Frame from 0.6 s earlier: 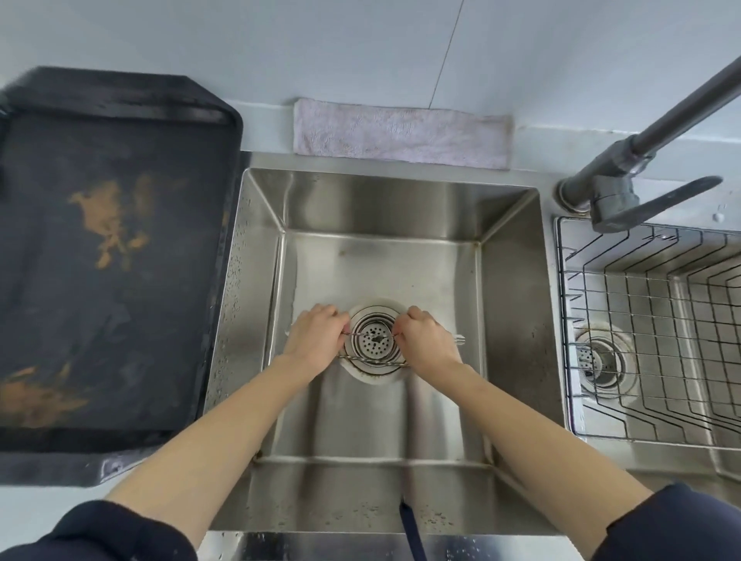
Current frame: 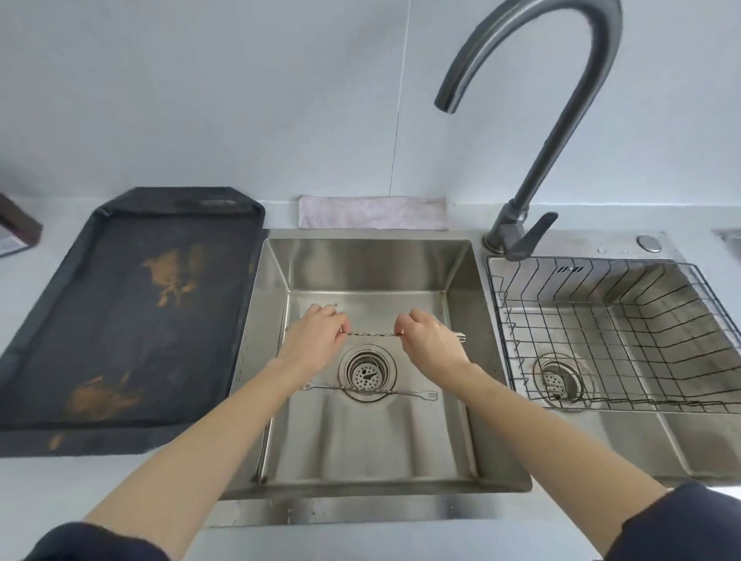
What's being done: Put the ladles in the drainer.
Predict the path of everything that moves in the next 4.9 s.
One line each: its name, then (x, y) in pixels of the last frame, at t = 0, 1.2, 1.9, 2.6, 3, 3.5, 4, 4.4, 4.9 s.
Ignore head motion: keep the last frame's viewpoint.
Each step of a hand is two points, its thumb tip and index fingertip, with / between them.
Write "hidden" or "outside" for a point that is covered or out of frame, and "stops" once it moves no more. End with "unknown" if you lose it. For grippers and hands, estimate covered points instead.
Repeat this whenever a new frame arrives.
twisted metal bar spoon with fork end: (374, 334) (614, 324) (583, 331) (576, 338) stops
left hand: (345, 328)/(345, 324) (587, 318)/(579, 317) (567, 320)/(561, 323) (550, 324)/(547, 325) (565, 314)/(560, 308) (494, 322)/(492, 305) (378, 353)/(379, 335) (351, 374)/(355, 361) (345, 389)/(349, 379)
right hand: (413, 329)/(401, 324) (658, 320)/(642, 320) (616, 328)/(607, 330) (617, 333)/(606, 332) (632, 329)/(613, 315) (544, 332)/(526, 314) (429, 359)/(420, 341) (408, 371)/(399, 361) (404, 388)/(396, 383)

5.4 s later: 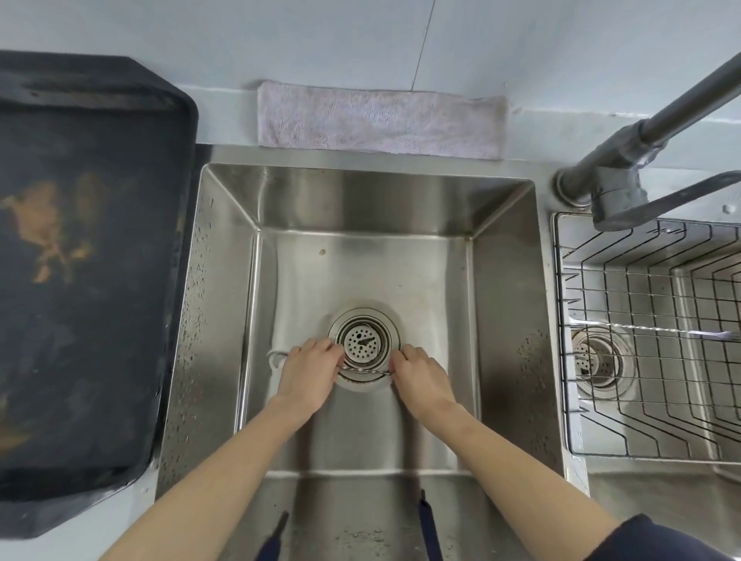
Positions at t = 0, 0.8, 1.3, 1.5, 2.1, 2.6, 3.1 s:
twisted metal bar spoon with fork end: (358, 370) (377, 363) (475, 381) (567, 393) outside (711, 372) (671, 370)
left hand: (335, 358)/(338, 354) (347, 347)/(348, 335) (436, 372)/(433, 358) (530, 381)/(522, 365) outside/(721, 359) (695, 362)/(679, 357) (650, 357)/(639, 351)
right hand: (409, 371)/(395, 353) (436, 357)/(424, 341) (549, 367)/(532, 350) (646, 385)/(625, 367) outside outside/(737, 358) (714, 365)/(695, 359)

